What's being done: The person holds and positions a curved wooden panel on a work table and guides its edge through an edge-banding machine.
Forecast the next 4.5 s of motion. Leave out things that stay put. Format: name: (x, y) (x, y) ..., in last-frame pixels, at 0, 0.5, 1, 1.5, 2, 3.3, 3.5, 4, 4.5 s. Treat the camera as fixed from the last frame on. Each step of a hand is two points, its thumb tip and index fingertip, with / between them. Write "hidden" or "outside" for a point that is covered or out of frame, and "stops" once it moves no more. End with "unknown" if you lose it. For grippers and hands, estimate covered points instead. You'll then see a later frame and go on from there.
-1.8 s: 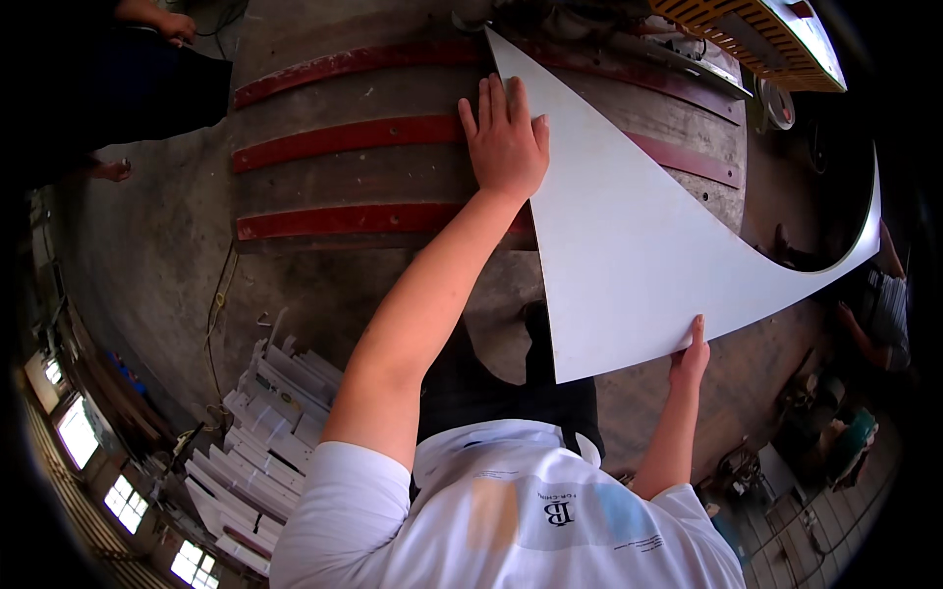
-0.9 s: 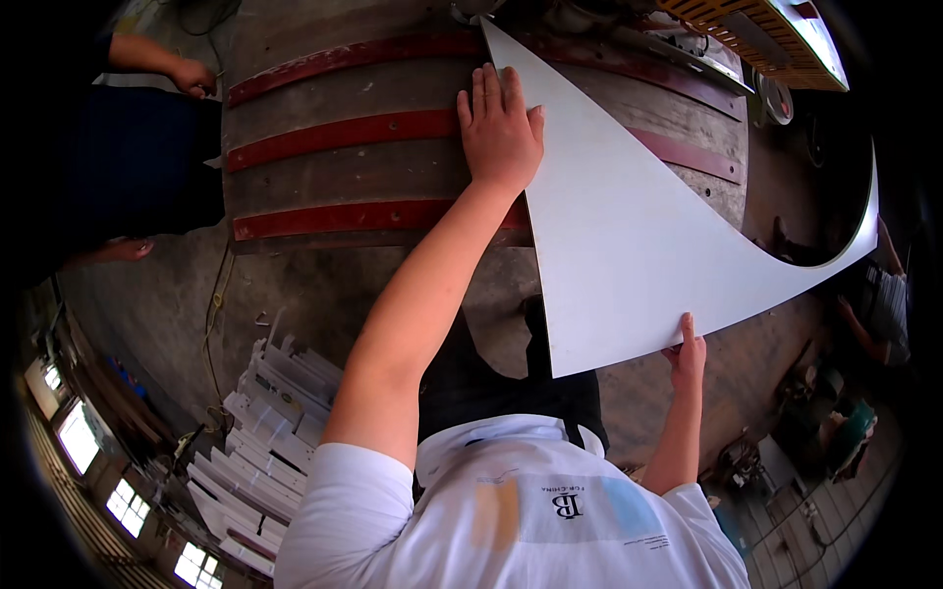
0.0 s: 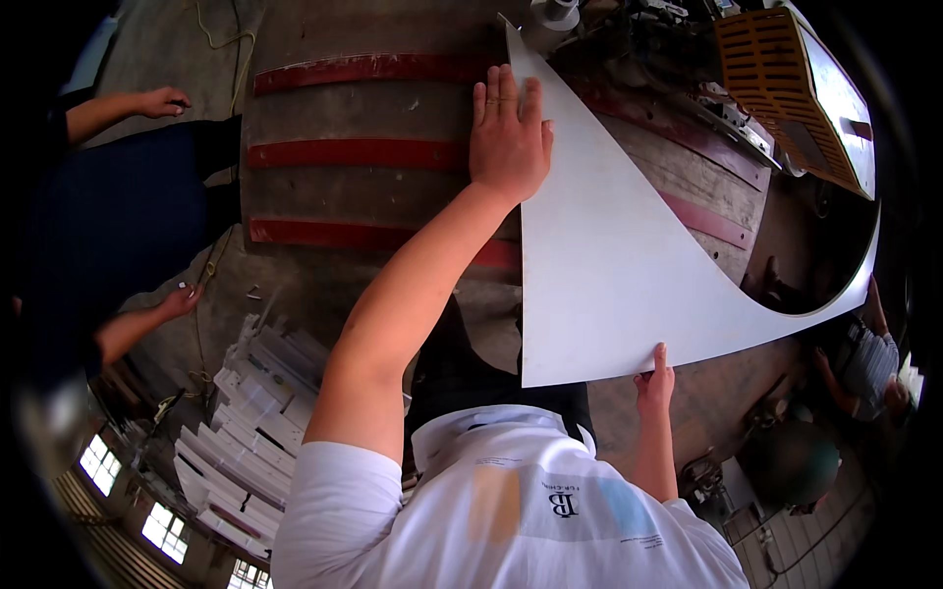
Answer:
curved white wooden panel: (634, 283) (620, 271) (600, 254) (590, 228) (581, 214) (573, 216) (564, 204) (552, 187) (544, 173)
left hand: (550, 122)/(533, 80) (518, 100)/(505, 60) (498, 76)/(486, 37) (478, 63)/(467, 24) (456, 47)/(446, 10) (506, 142)/(498, 86) (495, 134)/(488, 77) (469, 110)/(465, 56) (447, 84)/(449, 32)
right hand: (662, 343)/(650, 347) (646, 335)/(634, 339) (607, 348)/(637, 337) (564, 349)/(593, 304) (546, 339)/(577, 293) (536, 315)/(570, 253) (583, 310)/(628, 249) (564, 293)/(615, 230) (544, 277)/(597, 212)

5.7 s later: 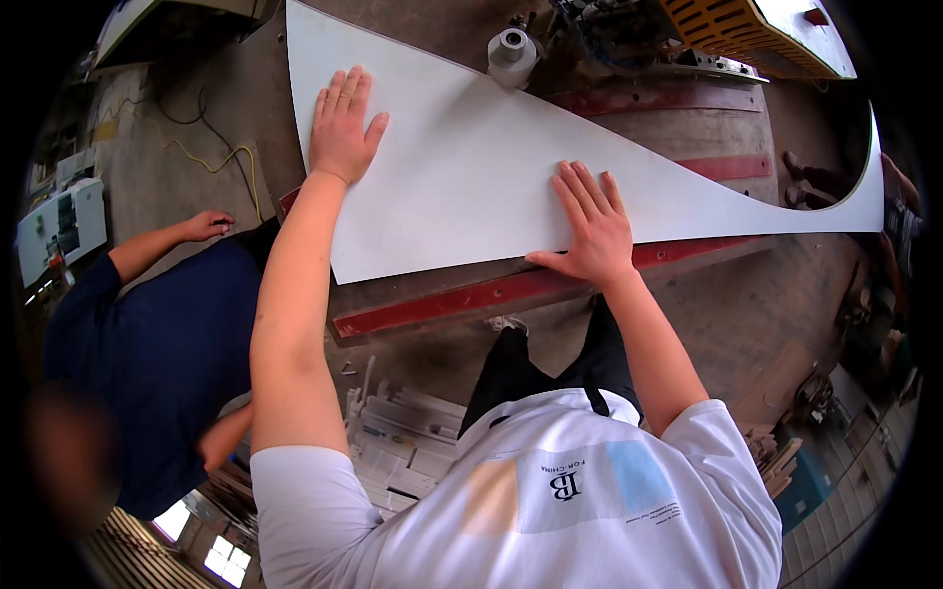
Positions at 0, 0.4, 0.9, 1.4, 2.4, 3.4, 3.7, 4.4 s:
curved white wooden panel: (516, 169) (511, 159) (499, 157) (511, 148) (510, 145) (526, 134) (539, 131) (517, 128)
left hand: (382, 111)/(368, 71) (489, 158)/(461, 113) (479, 165)/(455, 118) (462, 150)/(441, 106) (408, 127)/(393, 88) (493, 170)/(485, 112) (478, 165)/(469, 108) (434, 159)/(423, 100)
right hand: (533, 253)/(558, 175) (514, 241)/(540, 164) (499, 235)/(517, 157) (600, 212)/(620, 151) (547, 194)/(570, 136) (664, 194)/(679, 158) (667, 193)/(682, 157) (634, 181)/(648, 154)

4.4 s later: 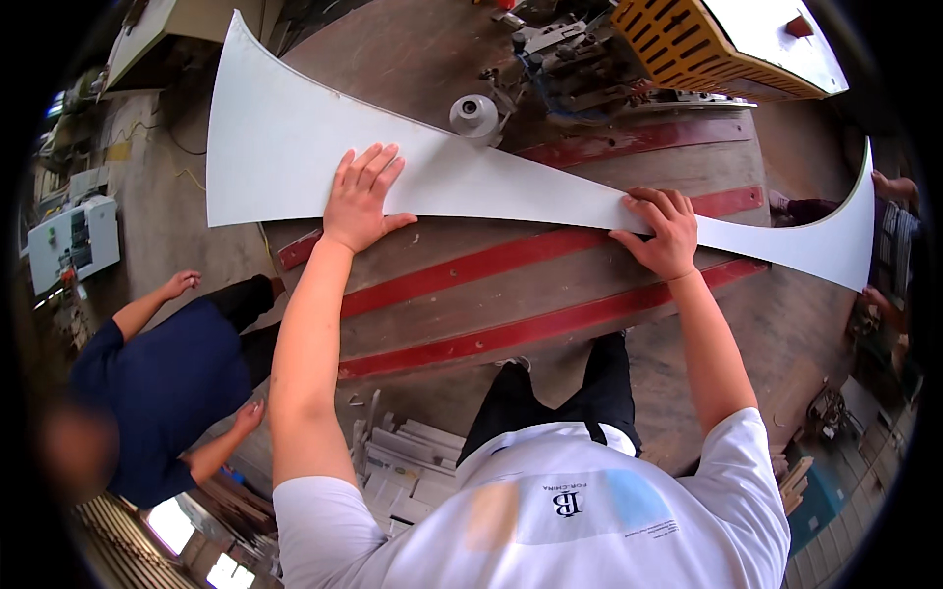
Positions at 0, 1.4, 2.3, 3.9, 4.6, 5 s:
curved white wooden panel: (494, 183) (513, 177) (511, 180) (539, 183) (542, 181) (547, 181)
left hand: (416, 216)/(401, 157) (508, 203)/(506, 170) (462, 195)/(436, 167) (442, 181)/(438, 167) (406, 176)/(402, 160) (445, 187)/(442, 169)
right hand: (617, 230)/(630, 201) (620, 218)/(636, 184) (631, 222)/(654, 196) (651, 225)/(672, 195) (619, 215)/(640, 186) (603, 209)/(622, 181)

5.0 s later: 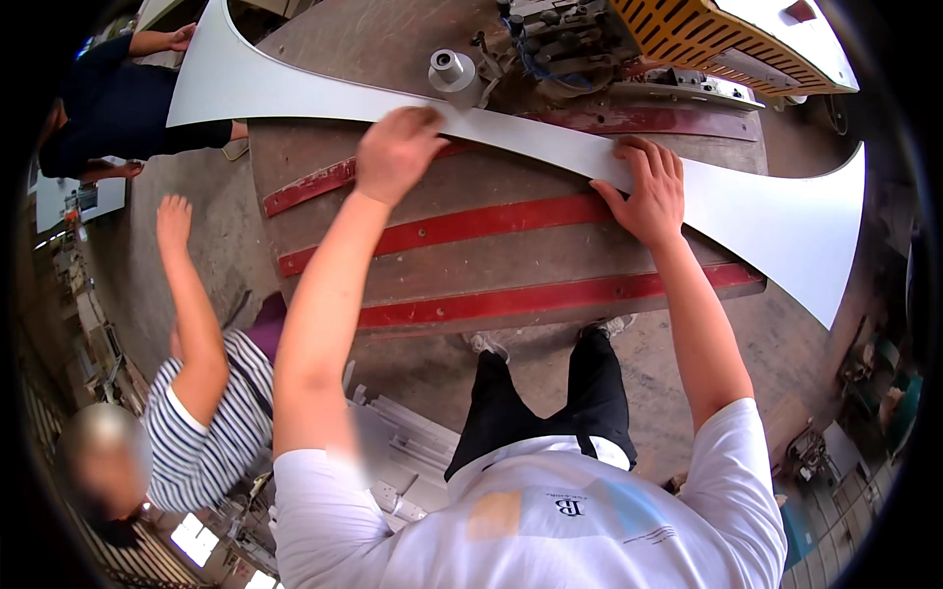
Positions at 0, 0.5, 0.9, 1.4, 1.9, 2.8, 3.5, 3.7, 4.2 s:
curved white wooden panel: (545, 143) (555, 147) (565, 147) (578, 159) (589, 166) (596, 170) (596, 184) stops
left hand: (442, 140)/(441, 119) (442, 137)/(439, 118) (426, 128)/(425, 109) (403, 119)/(402, 100) (385, 111)/(384, 90) (480, 129)/(433, 103) (441, 113)/(402, 87) (434, 111)/(395, 85) (445, 120)/(407, 99)
right hand: (600, 180)/(621, 152) (632, 196)/(660, 149) (663, 214)/(691, 170) (636, 217)/(668, 172) (612, 213)/(642, 171) (568, 193)/(603, 153) (611, 260)/(632, 211) (603, 256)/(624, 208) (580, 243)/(601, 194)

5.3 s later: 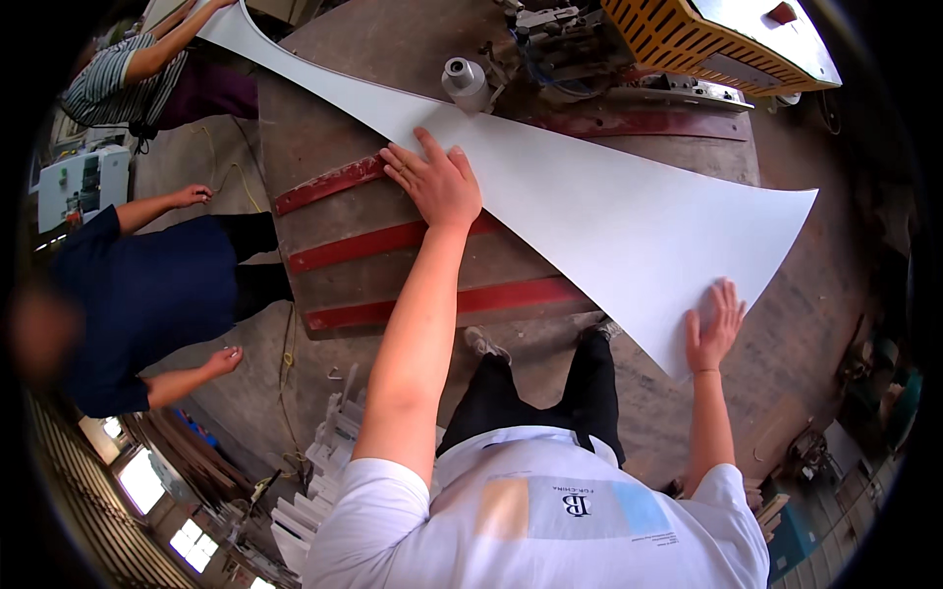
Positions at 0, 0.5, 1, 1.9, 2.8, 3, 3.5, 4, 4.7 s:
curved white wooden panel: (582, 203) (568, 205) (567, 206) (540, 208) (510, 204) (505, 201) (490, 199) (474, 196) (451, 191)
left hand: (457, 148)/(416, 127) (432, 142)/(394, 121) (408, 136)/(372, 116) (462, 178)/(408, 164) (414, 167)/(370, 152) (407, 165)/(362, 150) (387, 159)/(344, 145) (368, 153)/(329, 141) (421, 212)/(391, 190)
right hand: (692, 310)/(717, 284) (697, 305)/(731, 291) (683, 298)/(720, 282) (656, 284)/(697, 268) (653, 312)/(655, 226) (645, 311)/(647, 223) (625, 307)/(628, 215) (601, 303)/(607, 211) (563, 290)/(569, 195)

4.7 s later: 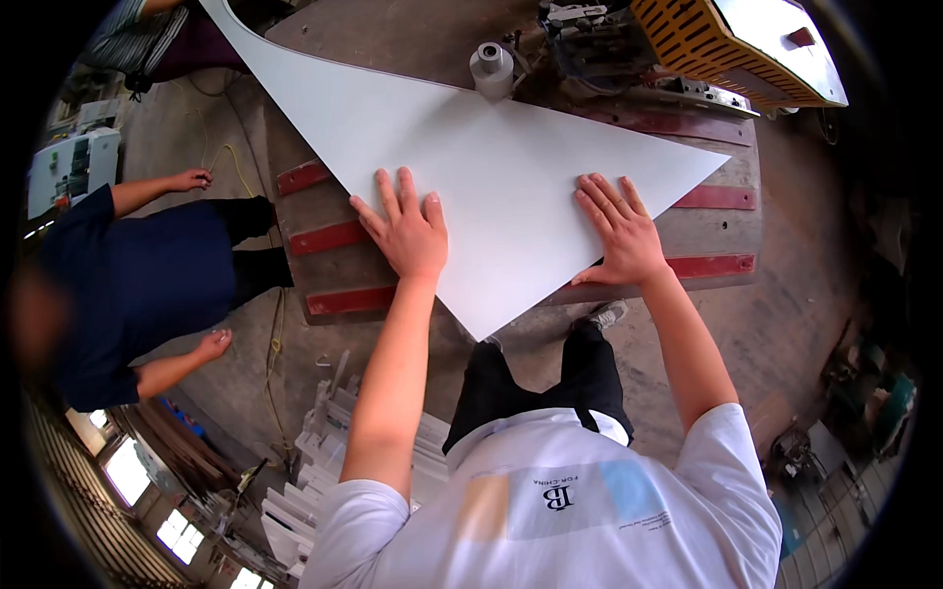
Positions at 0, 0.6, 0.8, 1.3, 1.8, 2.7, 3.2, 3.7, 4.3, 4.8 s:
curved white wooden panel: (464, 177) (442, 171) (436, 167) (419, 157) (411, 155) (376, 149) (351, 139) (329, 135) (313, 144) (316, 155)
left hand: (431, 197)/(401, 173) (405, 188)/(377, 162) (393, 185)/(368, 160) (372, 180)/(349, 155) (418, 241)/(381, 200) (406, 267)/(357, 219) (381, 257)/(337, 207) (364, 253)/(322, 205) (287, 216)/(284, 213) (264, 215)/(286, 214)
right hand: (572, 279)/(581, 187) (590, 246)/(599, 160) (600, 227)/(614, 152) (574, 224)/(591, 148) (552, 216)/(572, 140) (506, 201)/(554, 134) (485, 193)/(525, 133) (465, 187)/(501, 124) (436, 192)/(472, 130) (420, 194)/(451, 134)

